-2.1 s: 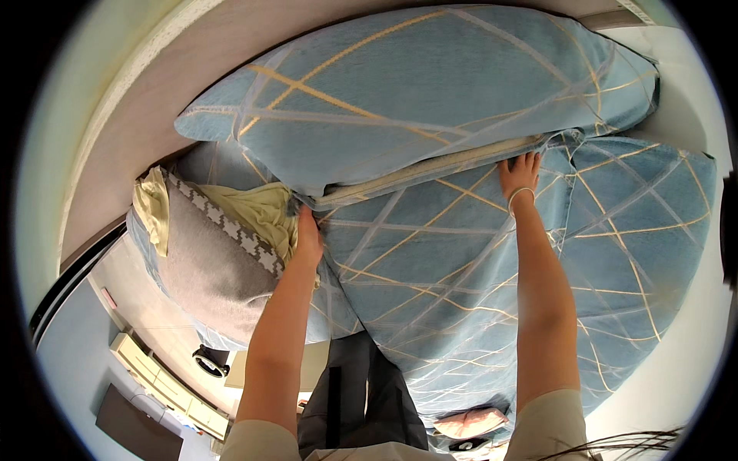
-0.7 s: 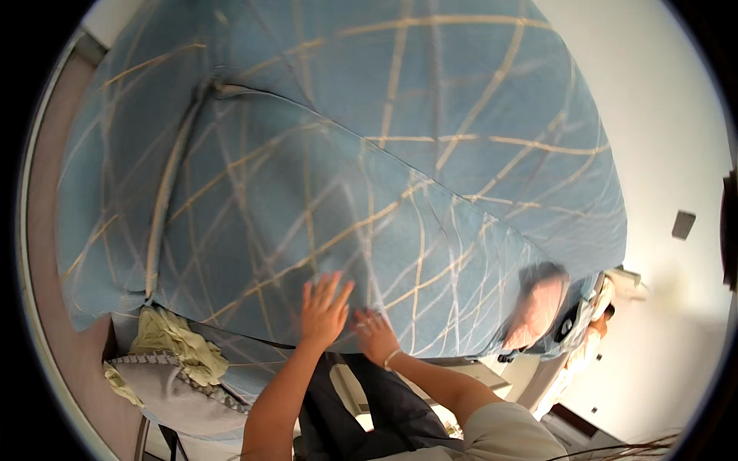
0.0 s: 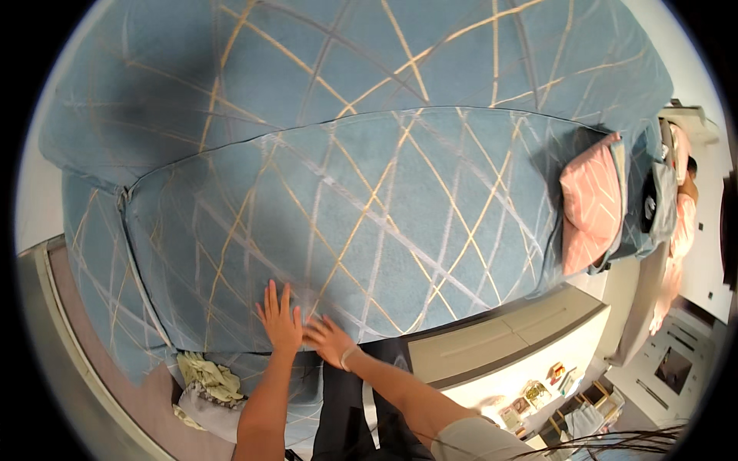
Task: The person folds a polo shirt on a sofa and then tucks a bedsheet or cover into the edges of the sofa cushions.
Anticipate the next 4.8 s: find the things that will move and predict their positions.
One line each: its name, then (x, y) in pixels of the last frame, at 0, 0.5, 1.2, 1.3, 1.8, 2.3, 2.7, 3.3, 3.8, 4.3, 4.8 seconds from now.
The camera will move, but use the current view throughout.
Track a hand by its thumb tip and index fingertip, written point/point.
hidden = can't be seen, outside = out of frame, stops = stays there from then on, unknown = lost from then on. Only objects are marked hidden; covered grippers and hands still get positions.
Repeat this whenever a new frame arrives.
pink patterned cushion: (589, 207) (589, 207) (589, 207) (580, 188) (567, 201) (517, 198) stops
blue patterned sofa seat cover: (352, 225) (371, 217) (371, 217) (371, 217) (371, 217) (371, 217) (511, 203) (573, 205) (573, 205) (575, 206) (630, 199)
left hand: (298, 310)/(286, 287) (318, 370)/(313, 363) (566, 238)/(547, 231) (571, 217)/(552, 210) (493, 240)/(492, 233) (516, 254)/(502, 236) (618, 181)/(618, 167) (603, 139)/(605, 125) (608, 148)/(611, 134) (584, 169)/(568, 170) (648, 150)/(638, 150)
right hand: (317, 352)/(303, 339) (475, 377)/(475, 374) (577, 264)/(575, 268) (578, 241)/(567, 246) (562, 294)/(559, 284) (600, 274)/(598, 269) (626, 222)/(625, 218) (614, 138)/(622, 128) (618, 219)/(622, 208) (587, 278)/(581, 281) (627, 263)/(624, 258)

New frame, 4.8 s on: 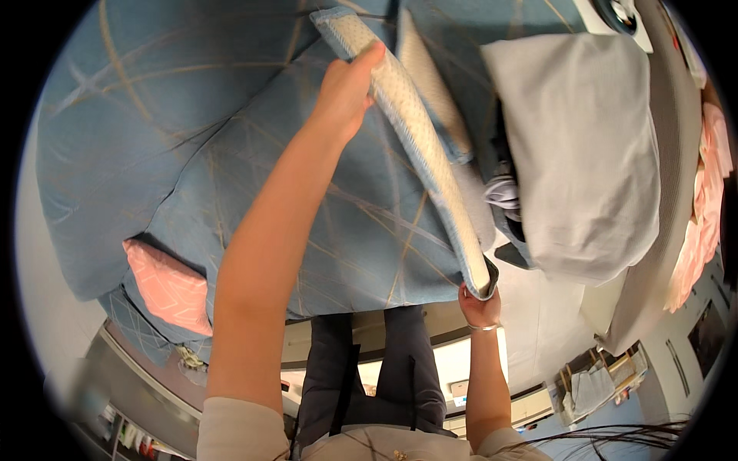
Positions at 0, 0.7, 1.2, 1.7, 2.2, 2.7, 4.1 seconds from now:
blue patterned sofa seat cover: (317, 225) (347, 198) (348, 178) (297, 176) (247, 185) (245, 175) (265, 168)
left hand: (381, 46)/(381, 57) (422, 77)/(417, 56) (419, 84)/(403, 50) (389, 116)/(381, 102) (350, 65)/(348, 45) (435, 46)/(444, 50) (360, 131)/(350, 100)
right hand: (493, 280)/(484, 269) (486, 259)/(499, 251) (490, 255)/(506, 245) (425, 125)/(442, 82) (353, 187)/(347, 164) (361, 191)/(359, 165) (395, 84)/(400, 51)

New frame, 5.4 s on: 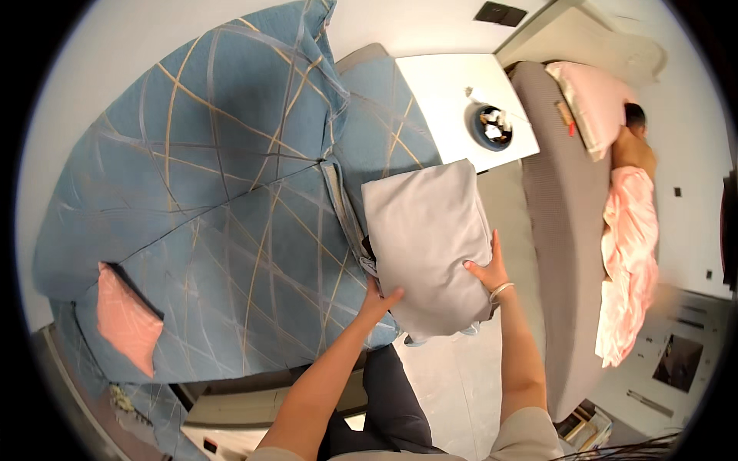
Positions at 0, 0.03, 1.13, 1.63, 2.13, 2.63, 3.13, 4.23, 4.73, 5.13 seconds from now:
stack of folded gray and black clothes: (429, 248) (428, 249) (314, 247) (308, 245) (304, 254) (310, 254) stops
left hand: (402, 293)/(378, 273) (405, 287)/(382, 270) (292, 288)/(269, 272) (372, 248)/(373, 244) (344, 264)/(336, 262) (352, 219)/(341, 212) (373, 268)/(362, 256) (337, 204)/(329, 205) (325, 163)/(319, 160) (332, 142)/(326, 136)
right hand: (466, 265)/(494, 234) (464, 263)/(484, 234) (394, 270)/(398, 251) (440, 238)/(455, 211) (440, 240)/(459, 215) (438, 238)/(456, 213) (438, 238)/(456, 212) (434, 237)/(452, 212) stops

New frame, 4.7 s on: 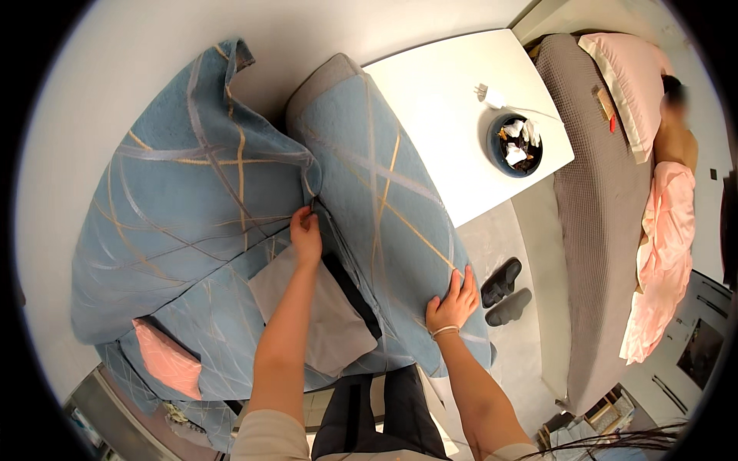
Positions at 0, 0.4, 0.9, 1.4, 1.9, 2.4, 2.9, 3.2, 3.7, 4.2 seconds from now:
white charger with cable: (492, 99) (492, 99) (492, 99) (492, 99) (492, 99) (492, 99) (492, 99) (492, 99) (492, 99) (549, 111)
left hand: (312, 212)/(306, 208) (315, 186)/(307, 179) (322, 185)/(312, 176) (374, 139)/(358, 109) (392, 361)/(393, 355) (385, 427)/(388, 424) (384, 419)/(385, 416) (439, 372)/(434, 362) (462, 319)/(437, 313) (459, 312)/(431, 305)
right hand: (438, 298)/(459, 270) (438, 298)/(460, 269) (437, 297)/(458, 269) (435, 299)/(454, 271) (430, 293)/(449, 267) (480, 356)/(480, 353) (510, 423)/(513, 420) (563, 317)/(564, 308) (554, 129)/(554, 124) (609, 117)/(604, 101)

